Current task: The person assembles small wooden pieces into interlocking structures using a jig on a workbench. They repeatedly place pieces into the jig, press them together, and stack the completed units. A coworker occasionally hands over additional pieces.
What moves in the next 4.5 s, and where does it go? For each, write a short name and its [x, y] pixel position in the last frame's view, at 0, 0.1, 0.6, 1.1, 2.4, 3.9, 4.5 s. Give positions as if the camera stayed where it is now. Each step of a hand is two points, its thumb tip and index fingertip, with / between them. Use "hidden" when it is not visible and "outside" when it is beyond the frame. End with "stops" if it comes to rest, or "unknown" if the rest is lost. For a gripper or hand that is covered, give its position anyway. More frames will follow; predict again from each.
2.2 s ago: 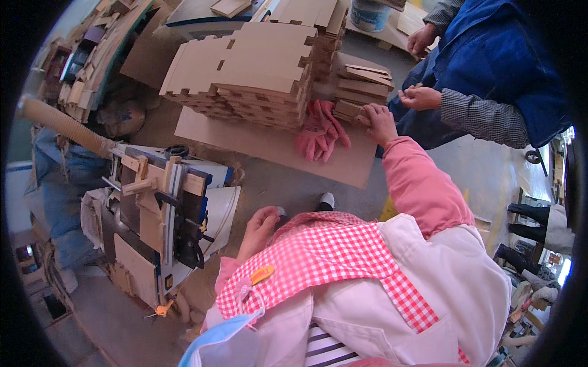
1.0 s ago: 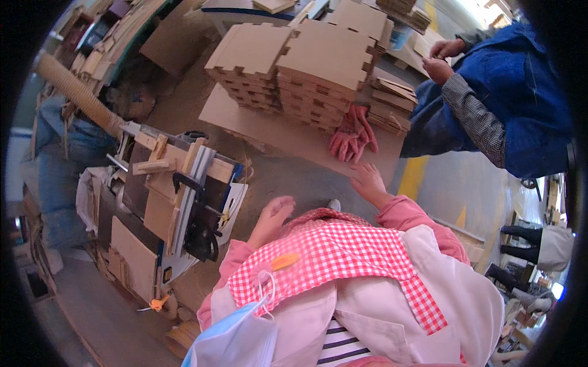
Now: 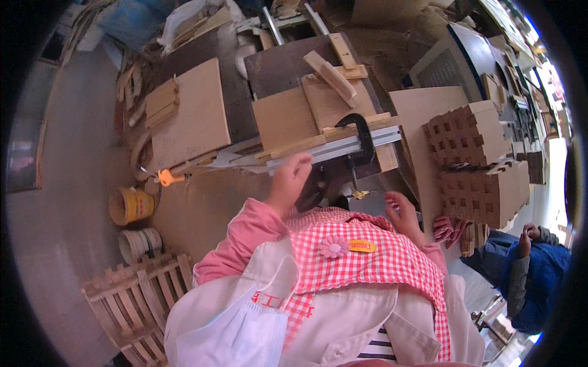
wooden push block with handle: [333, 78] [333, 78] [331, 79] [336, 79] [292, 115] stops
set of thin wooden slats: [285, 117] [285, 117] [285, 117] [284, 120] [274, 126] stops
left hand: [307, 165]/[307, 158] [288, 157]/[288, 150] [242, 118]/[240, 115] [251, 107]/[246, 103] [255, 109]/[252, 105] [252, 135]/[260, 139] [244, 123]/[252, 124]
right hand: [386, 208]/[388, 195] [383, 194]/[383, 179] [352, 100]/[353, 82] [335, 82]/[340, 61] [278, 104]/[287, 98] [277, 100]/[283, 100] [279, 100]/[283, 102]

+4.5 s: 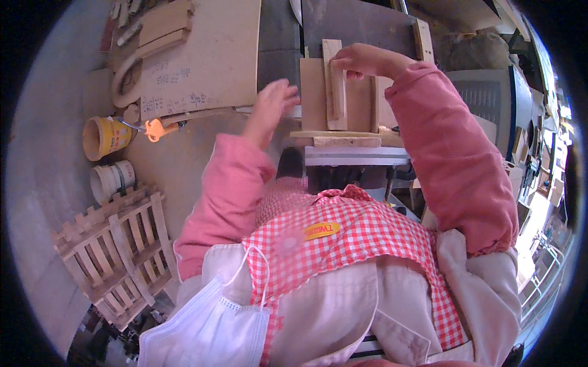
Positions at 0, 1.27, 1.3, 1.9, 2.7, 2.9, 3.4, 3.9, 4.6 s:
wooden push block with handle: [335, 85] [315, 70] [316, 68] [319, 67] [331, 83] [331, 84] [331, 83] [332, 81] [333, 55]
set of thin wooden slats: [322, 95] [322, 95] [322, 95] [322, 95] [316, 94] [316, 93] [316, 93] [316, 93] [318, 65]
sliding saw table with fence and clamp: [366, 72] [366, 72] [366, 72] [366, 72] [366, 72] [366, 72] [366, 72] [369, 68] [368, 45]
left hand: [283, 81]/[287, 81] [275, 71]/[275, 77] [274, 70]/[274, 76] [273, 78]/[272, 81] [290, 55]/[295, 62] [295, 78]/[296, 81] [293, 96]/[292, 95] [345, 164]/[349, 133] [348, 140]/[358, 108]
right hand: [333, 65]/[332, 66] [312, 72]/[315, 63] [312, 72]/[314, 64] [310, 71]/[310, 70] [327, 77]/[336, 66] [327, 77]/[336, 66] [325, 76]/[336, 64] [328, 76]/[338, 64] [328, 50]/[339, 37]

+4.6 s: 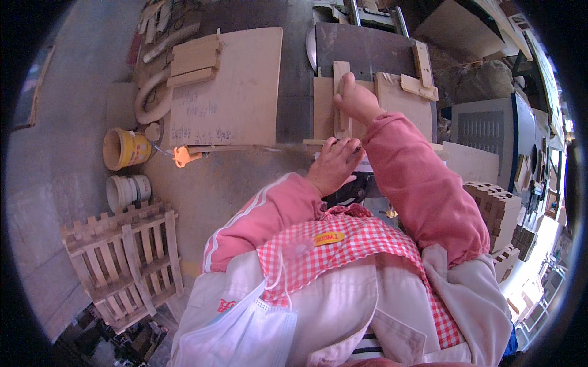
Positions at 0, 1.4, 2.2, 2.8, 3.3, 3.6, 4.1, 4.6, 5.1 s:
wooden push block with handle: [343, 99] [342, 57] [341, 43] [342, 82] [403, 104] [411, 129] stops
set of thin wooden slats: [329, 108] [329, 67] [329, 52] [329, 94] [342, 141] [342, 141] [339, 144] [324, 134] [321, 137]
sliding saw table with fence and clamp: [375, 88] [372, 50] [370, 40] [372, 79] [373, 122] stops
left hand: [353, 179]/[362, 150] [358, 128]/[363, 100] [358, 109]/[365, 83] [356, 160]/[364, 134] [347, 203]/[355, 178] [310, 169]/[304, 172] [305, 128]/[300, 126] [304, 125]/[297, 122] [305, 132]/[303, 125]
right hand: [338, 95]/[348, 82] [337, 53]/[349, 43] [337, 40]/[348, 29] [339, 79]/[350, 69] [399, 105]/[402, 89] [409, 118]/[410, 104] [346, 117]/[345, 110] [330, 126]/[328, 118] [326, 126]/[326, 120]

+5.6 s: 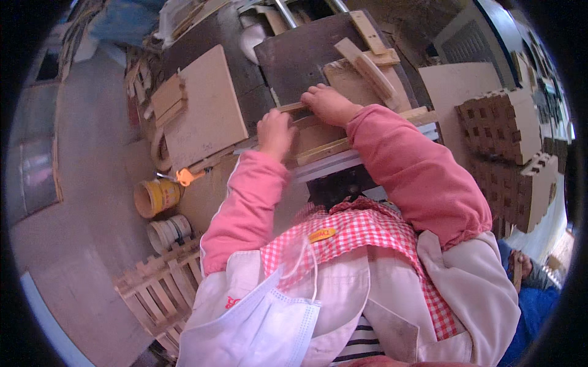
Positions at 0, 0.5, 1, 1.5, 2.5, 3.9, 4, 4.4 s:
set of thin wooden slats: [305, 115] [303, 118] [302, 117] [290, 106] [344, 120] [349, 123] [349, 123] [353, 118]
left hand: [293, 129]/[287, 122] [283, 128]/[274, 117] [290, 128]/[286, 119] [279, 131]/[273, 131] [311, 107]/[314, 104] [316, 110]/[318, 106] [315, 109]/[318, 106] [320, 103]/[323, 102]
right hand: [312, 108]/[307, 104] [316, 115]/[308, 110] [315, 115]/[312, 110] [299, 115]/[295, 104] [459, 223]/[457, 221] [484, 253]/[482, 251] [481, 252]/[479, 250] [480, 252]/[477, 254]

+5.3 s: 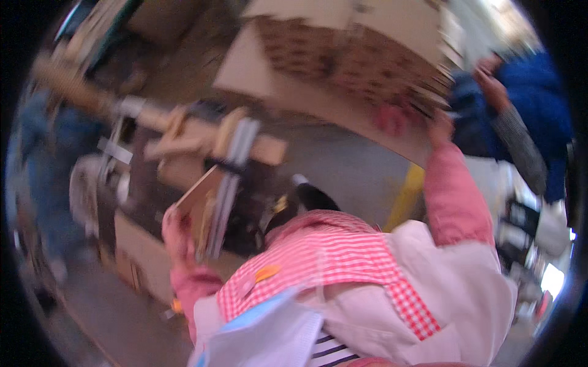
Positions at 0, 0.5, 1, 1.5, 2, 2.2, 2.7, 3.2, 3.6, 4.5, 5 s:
set of thin wooden slats: [198, 191] [178, 223] [178, 204] [195, 213] [195, 214] [197, 210] [192, 216] [137, 291] [147, 275] [150, 267] [150, 267]
left hand: [173, 212]/[175, 205] [169, 241]/[169, 236] [193, 225]/[198, 226] [198, 227]/[198, 230] [199, 231]/[197, 231] [176, 245]/[178, 233] [185, 235]/[181, 228] [138, 307]/[139, 301] [151, 292]/[153, 288] [149, 281]/[153, 280] [150, 281]/[155, 280]
right hand: [428, 119]/[433, 110] [243, 178]/[222, 168] [176, 208]/[172, 205] [198, 210]/[189, 207] [200, 208]/[187, 208] [201, 207]/[187, 207] [201, 209]/[189, 203] [198, 204]/[191, 196] [208, 197]/[209, 191] stops

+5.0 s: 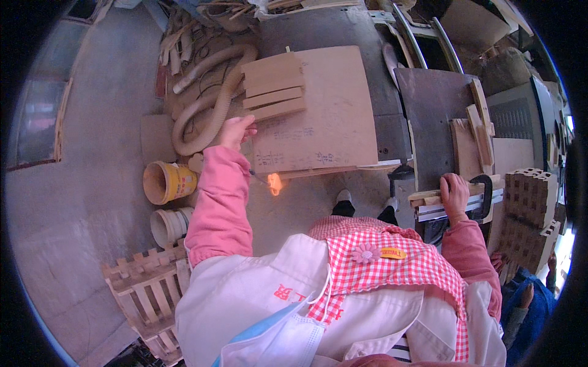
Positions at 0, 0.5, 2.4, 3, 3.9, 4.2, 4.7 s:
set of thin wooden slats: [277, 109] [286, 97] stops
bundle of thin wooden slats: hidden hidden [491, 270] [490, 273] [492, 229] [482, 220] [446, 205]
left hand: [251, 115]/[251, 121] [262, 125]/[259, 126] [422, 178]/[421, 162] [420, 178]/[418, 163] [501, 235]/[499, 231] [494, 227]/[492, 214] [451, 203]/[451, 189]
right hand: [443, 179]/[446, 179] [442, 179]/[444, 179] [484, 277]/[497, 274] [485, 278]/[492, 276] [488, 243]/[485, 225] [476, 238]/[476, 221] [466, 202]/[459, 197]

